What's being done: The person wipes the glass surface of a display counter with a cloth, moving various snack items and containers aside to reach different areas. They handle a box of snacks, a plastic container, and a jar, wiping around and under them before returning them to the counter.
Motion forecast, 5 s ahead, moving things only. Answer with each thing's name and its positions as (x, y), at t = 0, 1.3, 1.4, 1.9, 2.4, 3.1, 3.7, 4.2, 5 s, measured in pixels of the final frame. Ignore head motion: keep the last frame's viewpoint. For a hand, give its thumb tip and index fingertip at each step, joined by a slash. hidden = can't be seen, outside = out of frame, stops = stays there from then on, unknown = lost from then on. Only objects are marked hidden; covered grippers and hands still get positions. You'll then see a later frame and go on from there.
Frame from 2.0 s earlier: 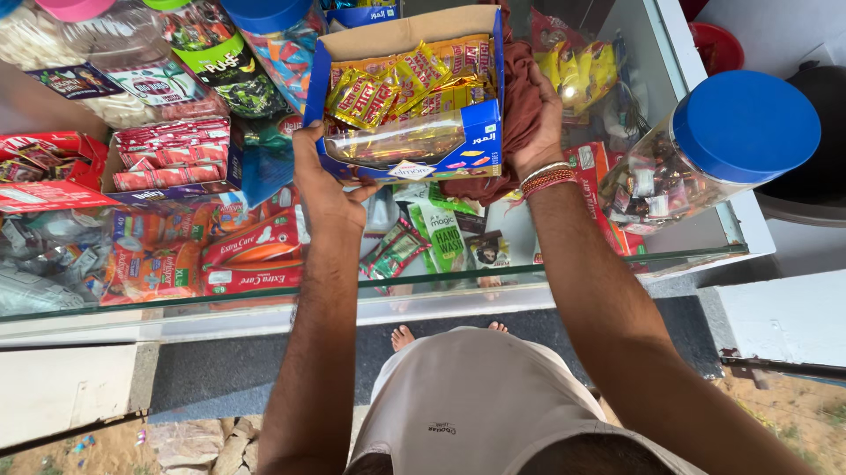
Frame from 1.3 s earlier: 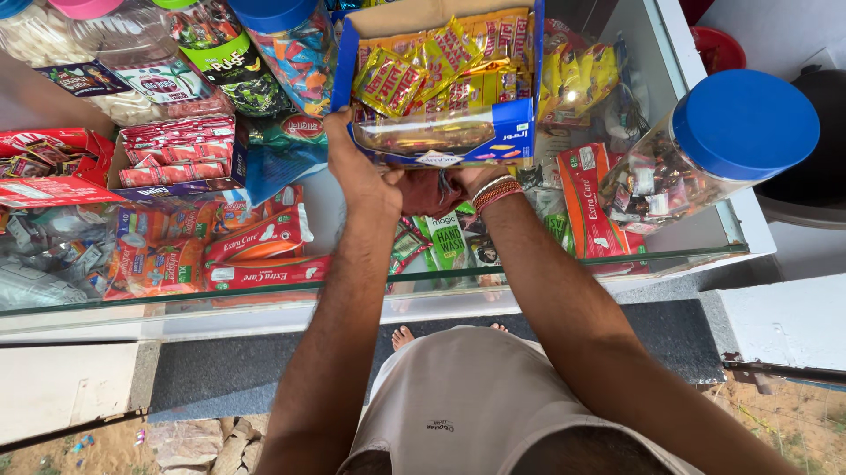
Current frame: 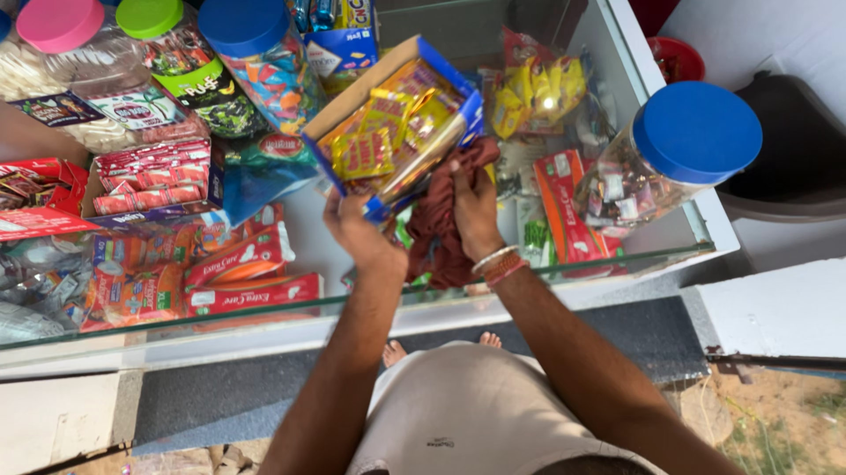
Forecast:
blue cardboard box of yellow snack packets: (393, 128) (337, 200) (337, 196) (343, 193) (345, 201) (363, 227) stops
reddish-brown cloth: (447, 218) (440, 217) (446, 206) (462, 127) (453, 103) (463, 106) (471, 71) (442, 62) (457, 58)
left hand: (358, 194)/(346, 178) (269, 209)/(280, 209) (266, 208)/(274, 206) (266, 193)/(277, 185) (267, 174)/(281, 163) (423, 114)/(416, 87) (398, 142)/(400, 132) (376, 151)/(384, 146) (380, 141)/(396, 122)
right hand: (455, 162)/(451, 162) (415, 182)/(405, 163) (424, 170)/(415, 145) (416, 156)/(411, 116) (400, 117)/(393, 93) (410, 131)/(404, 91) (424, 69)/(427, 40) (395, 64)/(390, 35) (415, 51)/(417, 24)

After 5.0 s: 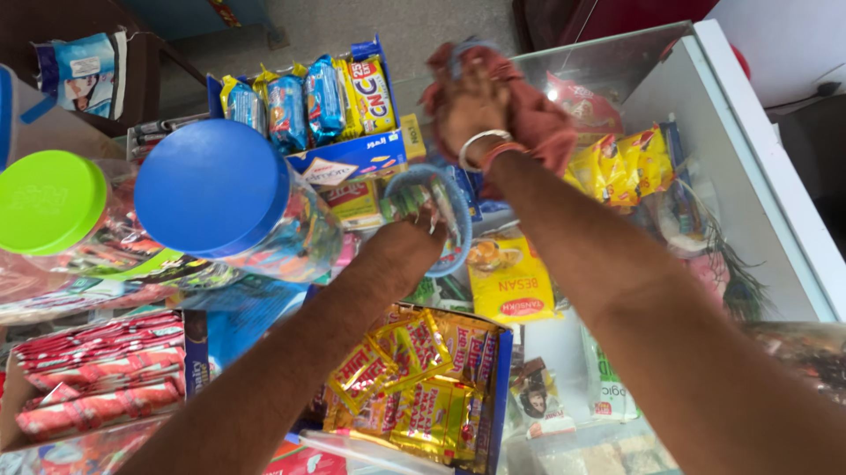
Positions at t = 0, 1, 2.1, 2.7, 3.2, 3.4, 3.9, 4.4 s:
reddish-brown cloth: (502, 112) (466, 109) (598, 134) (630, 119) (581, 97) (622, 84) (597, 110) (627, 134)
left hand: (416, 247)/(435, 218) (397, 255)/(429, 217) (420, 240)/(440, 213) (456, 220)/(470, 152) (440, 254)/(467, 166) (436, 256)/(462, 153) (437, 245)/(463, 152) (438, 253)/(460, 157)
right hand: (444, 108)/(443, 68) (410, 105)/(404, 70) (544, 102)/(570, 66) (573, 84)/(594, 48) (526, 77)/(537, 41) (579, 52)/(600, 22) (550, 85)/(572, 51) (587, 99)/(623, 68)

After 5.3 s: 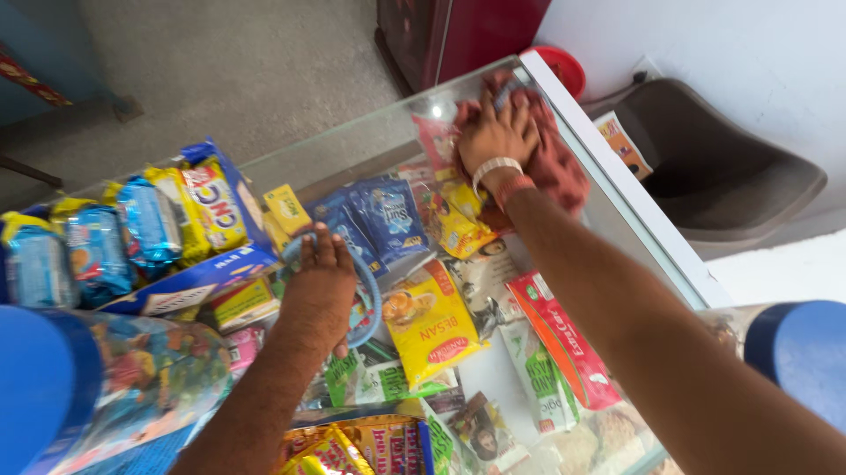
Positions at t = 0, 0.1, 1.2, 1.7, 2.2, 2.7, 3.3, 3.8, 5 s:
reddish-brown cloth: (524, 148) (514, 107) (483, 202) (493, 241) (532, 191) (437, 189) (335, 173) (497, 209) (462, 144)
left hand: (336, 331)/(337, 232) (331, 344)/(328, 234) (330, 329)/(333, 221) (333, 323)/(333, 220) (334, 317)/(336, 223) (339, 287)/(333, 226) (346, 297)/(342, 270) (351, 323)/(325, 236) (356, 326)/(330, 223)
right hand: (473, 126)/(488, 93) (470, 85)/(484, 56) (417, 190)/(430, 149) (428, 237)/(431, 201) (472, 161)/(493, 127) (379, 199)/(383, 150) (274, 190)/(257, 157) (440, 221)/(443, 203) (403, 127)/(416, 91)

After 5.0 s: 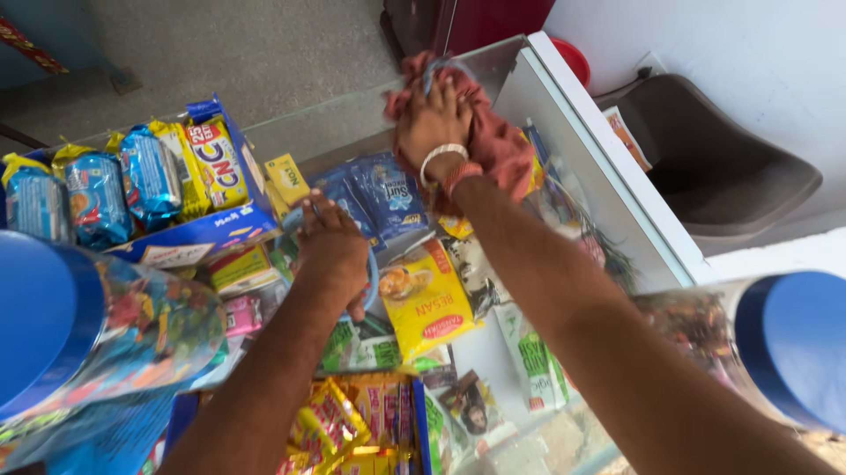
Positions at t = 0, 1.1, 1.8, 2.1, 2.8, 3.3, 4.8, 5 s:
reddish-brown cloth: (463, 132) (607, 206) (546, 194) (524, 293) (482, 299) (431, 259) (545, 249) (522, 225)
left hand: (353, 299)/(332, 200) (360, 314)/(341, 200) (359, 317)/(337, 201) (359, 315)/(335, 202) (353, 326)/(339, 244) (328, 320)/(308, 314) (373, 341)/(329, 247) (374, 340)/(330, 243)
right hand: (406, 112)/(420, 78) (580, 161)/(629, 150) (500, 161)/(536, 131) (461, 262)/(484, 215) (415, 303)/(414, 250) (373, 280)/(350, 242) (502, 213)/(529, 186) (477, 193)/(500, 162)

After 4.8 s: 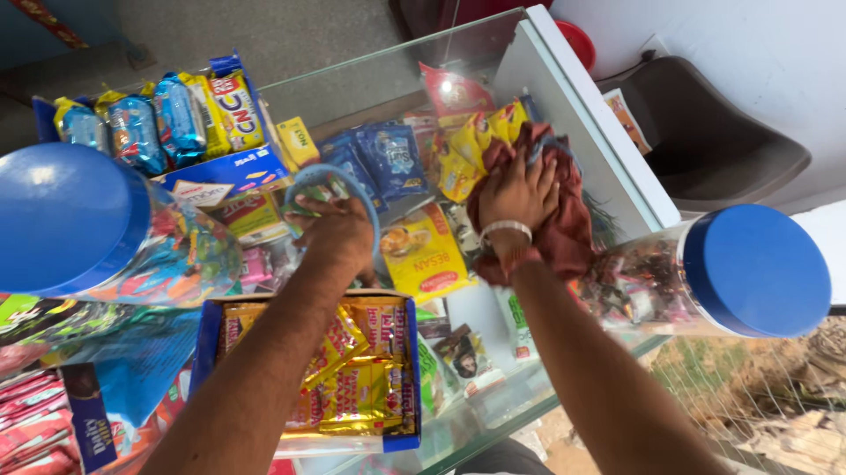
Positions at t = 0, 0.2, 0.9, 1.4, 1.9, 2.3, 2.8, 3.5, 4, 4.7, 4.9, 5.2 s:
reddish-brown cloth: (535, 205) (515, 183) (543, 60) (560, 134) (456, 214) (463, 223) (474, 235) (456, 209) (479, 196) (474, 149) (495, 156) (452, 190)
left hand: (375, 281)/(336, 196) (377, 280)/(338, 192) (371, 289)/(337, 196) (372, 275)/(348, 177) (378, 286)/(353, 199) (410, 231)/(413, 184) (504, 212)/(463, 155) (472, 186)/(487, 139) (493, 186)/(520, 158) (493, 124)/(504, 82) (508, 156)/(533, 114) (475, 184)/(492, 131)
right hand: (497, 171)/(522, 147) (473, 153)/(496, 124) (514, 27)/(529, 9) (531, 99)/(557, 82) (398, 200)/(416, 159) (417, 212)/(417, 171) (430, 219)/(450, 168) (472, 238)/(519, 190) (473, 248)/(544, 188) (469, 256)/(535, 195) (513, 228)/(556, 181) (505, 220)/(560, 170)

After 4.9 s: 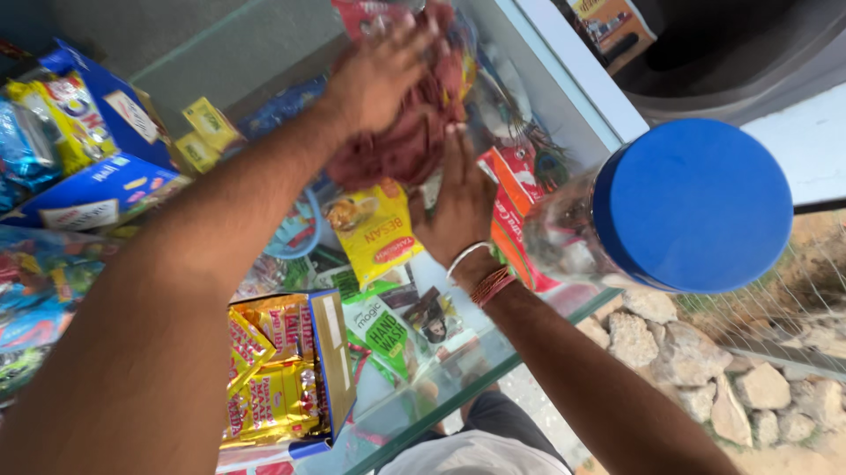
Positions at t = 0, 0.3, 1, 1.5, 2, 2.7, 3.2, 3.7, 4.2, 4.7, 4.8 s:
blue cardboard box of yellow snack packets: (262, 376) (262, 376) (262, 376) (262, 376) (262, 376) (262, 376) (262, 376) (262, 376) (262, 376) (262, 376) (205, 367)
reddish-brown cloth: (399, 106) (352, 155) (494, 89) (420, 8) (513, 99) (313, 151) (330, 234) (224, 215) (350, 215) (376, 270) (381, 293)
left hand: (414, 102)/(429, 46) (376, 143)/(382, 77) (511, 88)/(531, 30) outside (536, 99)/(563, 49) (354, 140)/(337, 66) (343, 229)/(344, 147) (243, 214)/(199, 154) (359, 227)/(359, 151) (194, 331)/(168, 285) (121, 390)/(96, 359)
right hand: (410, 190)/(454, 126) (408, 181)/(455, 112) (435, 172)/(459, 120) (425, 168)/(436, 117) (440, 157)/(458, 126) (365, 215)/(374, 152) (334, 233)/(354, 167) (227, 192)/(194, 142) (371, 208)/(375, 159) (316, 329)/(338, 301) (269, 372)/(304, 325)

